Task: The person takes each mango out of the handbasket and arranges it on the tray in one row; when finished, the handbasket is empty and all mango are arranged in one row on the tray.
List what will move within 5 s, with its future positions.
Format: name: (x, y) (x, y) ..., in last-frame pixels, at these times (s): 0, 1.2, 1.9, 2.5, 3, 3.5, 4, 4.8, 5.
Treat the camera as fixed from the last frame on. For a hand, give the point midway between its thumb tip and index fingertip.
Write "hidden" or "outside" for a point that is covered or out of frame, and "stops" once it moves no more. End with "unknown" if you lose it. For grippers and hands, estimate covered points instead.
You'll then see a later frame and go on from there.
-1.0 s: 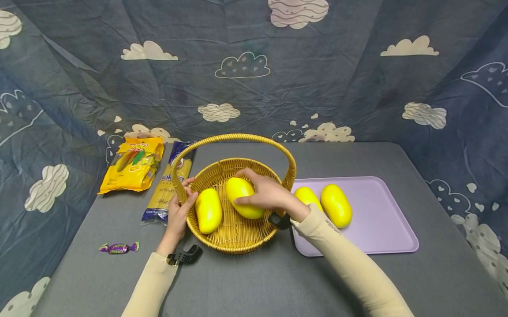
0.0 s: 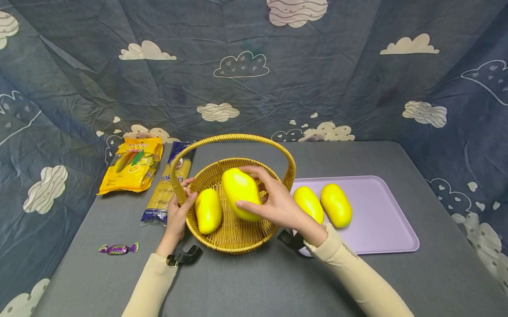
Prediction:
yellow mango: (242, 195) (291, 197) (345, 188) (365, 187) (374, 190) (373, 193) (370, 197) (365, 202) (365, 202)
right hand: (247, 186) (305, 193) (360, 185) (379, 182) (387, 182) (385, 183) (381, 186) (376, 191) (375, 191)

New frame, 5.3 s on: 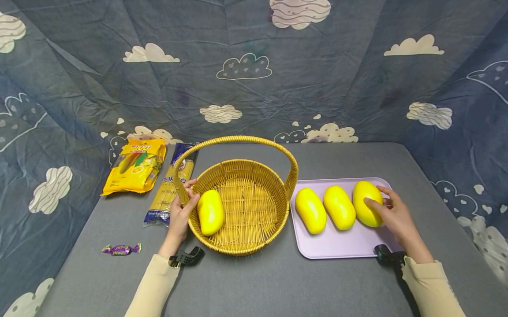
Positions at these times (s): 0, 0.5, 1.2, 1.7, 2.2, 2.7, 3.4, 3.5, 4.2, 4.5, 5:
right hand: (379, 193) (380, 194) (381, 196) (380, 196) (380, 198) (381, 200) (384, 200) (385, 200) (372, 190) (349, 193) (298, 201)

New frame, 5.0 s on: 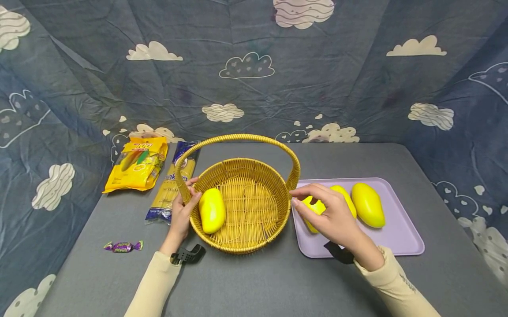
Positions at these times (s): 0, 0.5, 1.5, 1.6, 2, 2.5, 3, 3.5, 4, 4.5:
yellow mango: (212, 210) (212, 210) (212, 210) (212, 210) (212, 210) (212, 211) (213, 210) (215, 215) (217, 218) (219, 220)
right hand: (300, 200) (261, 199) (226, 197) (225, 197) (222, 197) (219, 197) (218, 198) (221, 203) (222, 208) (224, 210)

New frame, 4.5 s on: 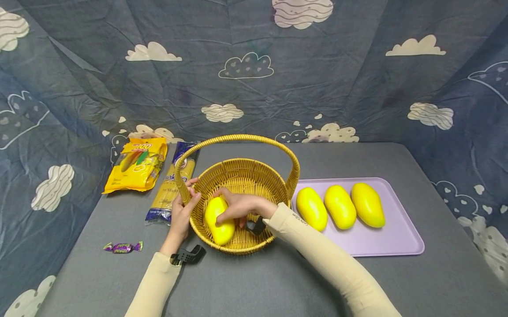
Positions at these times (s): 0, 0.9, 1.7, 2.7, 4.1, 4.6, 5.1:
yellow mango: (219, 220) (232, 218) (233, 201) (244, 197) (353, 184) (387, 179) (402, 180)
right hand: (223, 210) (231, 209) (235, 189) (253, 194) (371, 186) (405, 179) (417, 178)

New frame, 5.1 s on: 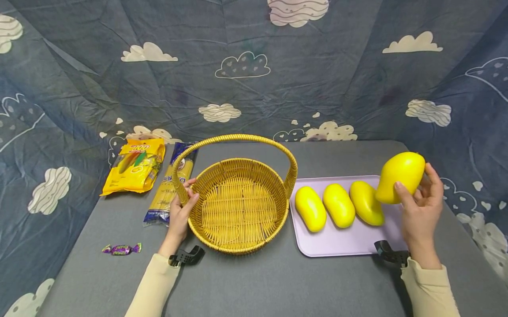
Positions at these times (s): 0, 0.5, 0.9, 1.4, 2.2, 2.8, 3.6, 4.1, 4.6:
yellow mango: (400, 178) (404, 183) (402, 189) (396, 194) (393, 200) stops
right hand: (415, 176) (418, 181) (415, 184) (410, 189) (407, 194) (405, 194) (407, 195) stops

